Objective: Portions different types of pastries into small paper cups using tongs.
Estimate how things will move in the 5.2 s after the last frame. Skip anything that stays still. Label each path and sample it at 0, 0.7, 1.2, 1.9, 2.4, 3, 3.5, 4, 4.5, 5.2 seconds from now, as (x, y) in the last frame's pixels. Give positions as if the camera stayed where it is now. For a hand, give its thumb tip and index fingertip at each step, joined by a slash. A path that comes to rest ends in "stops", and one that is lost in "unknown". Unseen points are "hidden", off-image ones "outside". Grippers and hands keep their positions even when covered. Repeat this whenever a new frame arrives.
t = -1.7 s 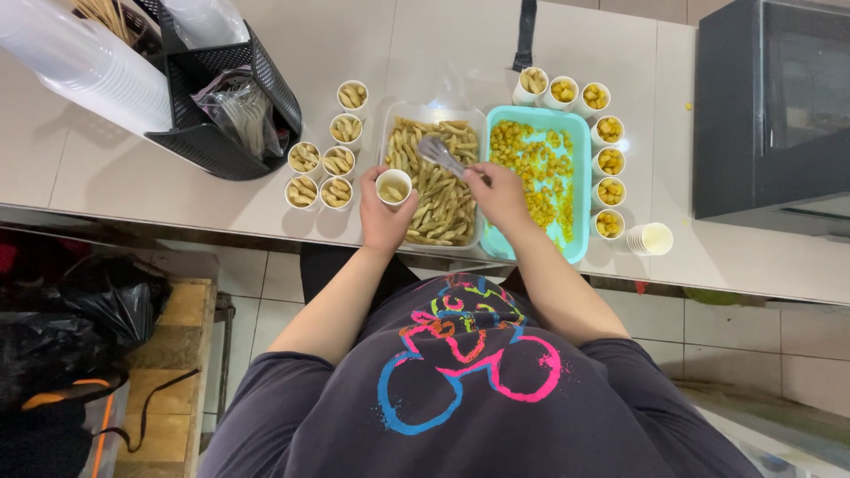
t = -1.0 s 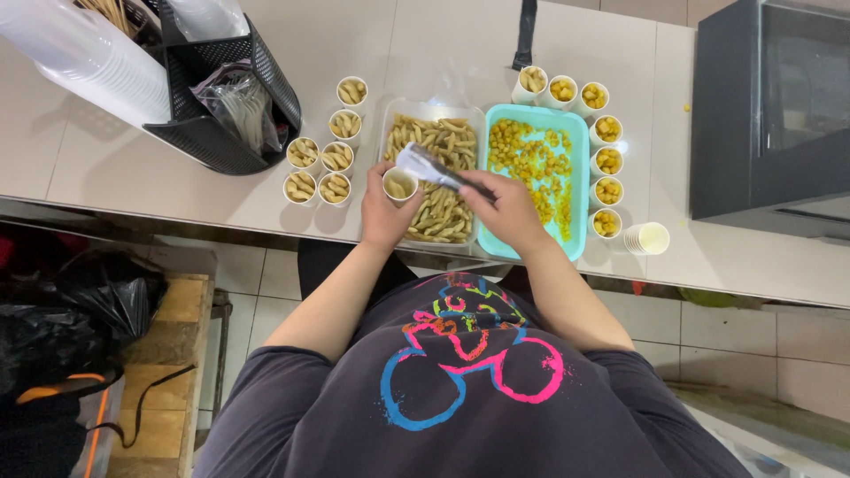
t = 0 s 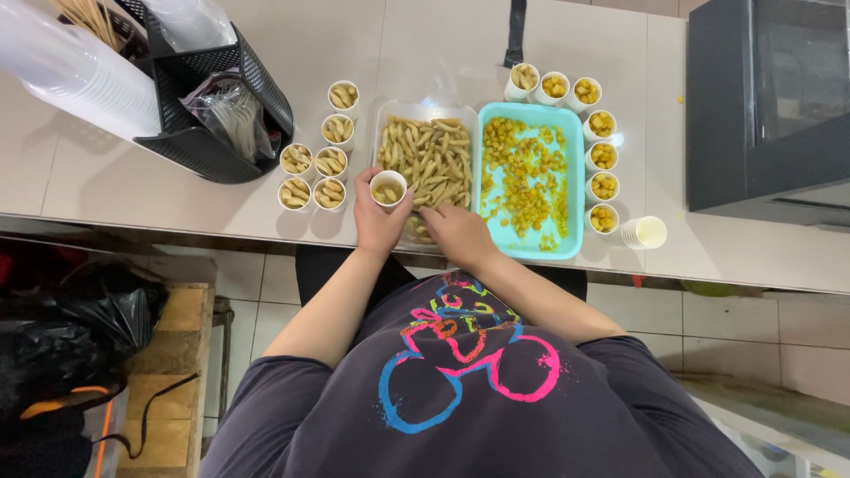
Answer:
metal tongs with black handle: (428, 218) (470, 134) (428, 172) (454, 151) (432, 144) (433, 144) (433, 146) (435, 160) (437, 174) (443, 240)
right hand: (428, 228)/(422, 213) (480, 153)/(483, 146) (444, 188)/(447, 184) (470, 159)/(471, 162) (443, 148)/(450, 151) (442, 150)/(449, 150) (447, 151)/(451, 151) (465, 180)/(461, 176) (460, 197)/(459, 184) (459, 245)/(453, 235)

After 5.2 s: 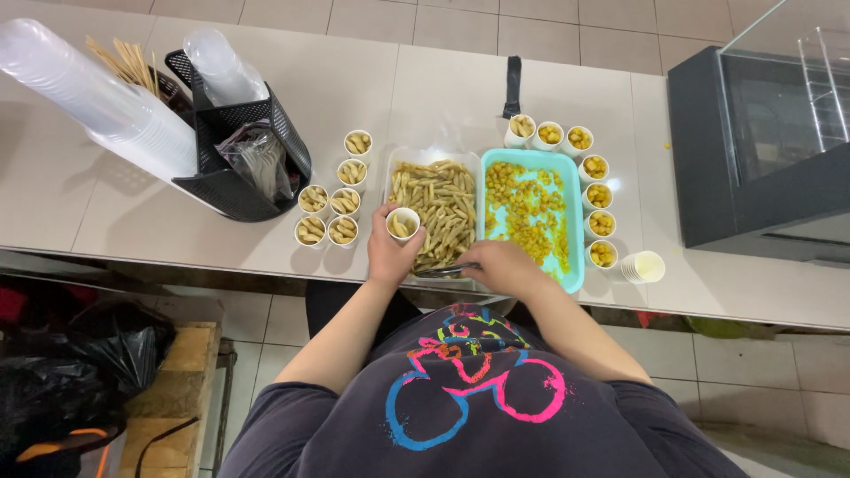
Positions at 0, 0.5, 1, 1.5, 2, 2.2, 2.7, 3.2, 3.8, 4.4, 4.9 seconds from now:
metal tongs with black handle: (449, 270) (437, 252) (454, 206) (469, 177) (444, 220) (446, 229) (459, 195) (436, 195) (440, 210) (469, 229) (432, 261)
right hand: (465, 275)/(459, 265) (446, 266)/(437, 254) (468, 228)/(471, 215) (475, 197)/(482, 196) (455, 236)/(459, 231) (460, 246)/(466, 241) (469, 210)/(473, 202) (448, 202)/(453, 200) (461, 227)/(459, 214) (488, 237)/(486, 226) (441, 272)/(434, 262)

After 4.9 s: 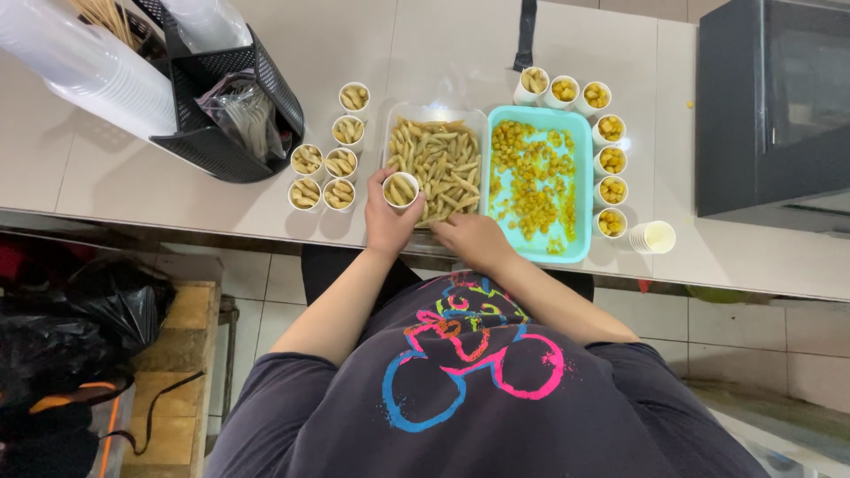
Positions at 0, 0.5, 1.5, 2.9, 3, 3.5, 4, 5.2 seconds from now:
metal tongs with black handle: (432, 228) (444, 180) (455, 180) (449, 164) (451, 159) (442, 175) (441, 181) (468, 169)
right hand: (441, 241)/(434, 229) (457, 203)/(458, 191) (465, 194)/(472, 196) (467, 177)/(468, 175) (471, 174)/(472, 172) (464, 193)/(464, 181) (452, 199)/(456, 182) (490, 190)/(490, 177)

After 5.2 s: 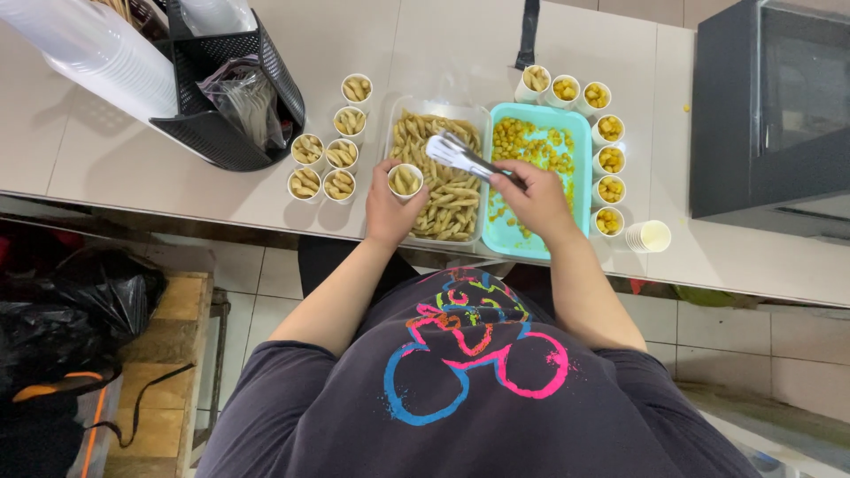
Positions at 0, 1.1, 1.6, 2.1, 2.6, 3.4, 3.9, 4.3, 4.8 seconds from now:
metal tongs with black handle: (471, 161) (443, 178) (480, 132) (454, 165) (462, 168) (457, 172) (449, 177) (467, 159) (463, 184)
right hand: (494, 182)/(493, 170) (459, 202)/(458, 187) (490, 155)/(494, 145) (466, 182)/(471, 179) (476, 184)/(480, 176) (469, 185)/(476, 179) (459, 190)/(465, 184) (483, 178)/(488, 172) (484, 194)/(483, 186)

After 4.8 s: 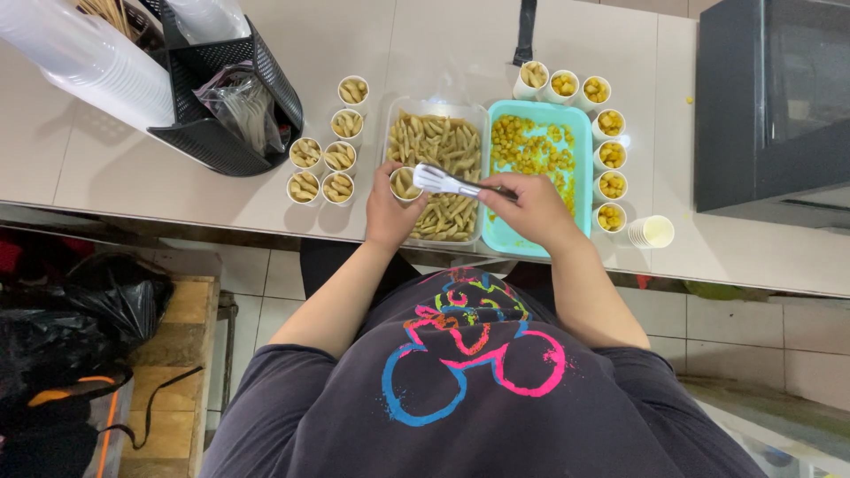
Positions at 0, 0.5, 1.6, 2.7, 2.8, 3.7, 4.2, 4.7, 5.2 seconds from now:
metal tongs with black handle: (461, 186) (456, 165) (441, 210) (450, 167) (447, 182) (431, 231) (439, 167) (483, 144) (463, 151)
right hand: (483, 196)/(482, 188) (472, 186)/(476, 173) (457, 227)/(437, 210) (465, 186)/(466, 183) (459, 200)/(461, 199) (444, 242)/(436, 229) (459, 197)/(456, 181) (492, 163)/(495, 150) (475, 168)/(480, 153)

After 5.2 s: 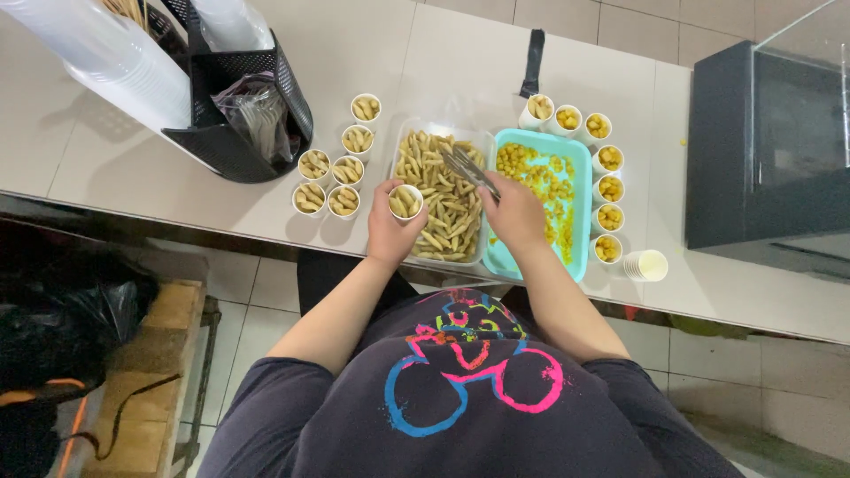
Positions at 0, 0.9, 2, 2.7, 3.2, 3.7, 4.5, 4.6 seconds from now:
metal tongs with black handle: (470, 171) (470, 173) (474, 230) (443, 220) (482, 167) (449, 193) (434, 251) (434, 242)
right hand: (481, 189)/(486, 175) (484, 192)/(486, 180) (492, 237)/(488, 225) (449, 241)/(442, 221) (490, 189)/(492, 182) (466, 212)/(470, 210) (444, 261)/(440, 250) (439, 252)/(437, 241)

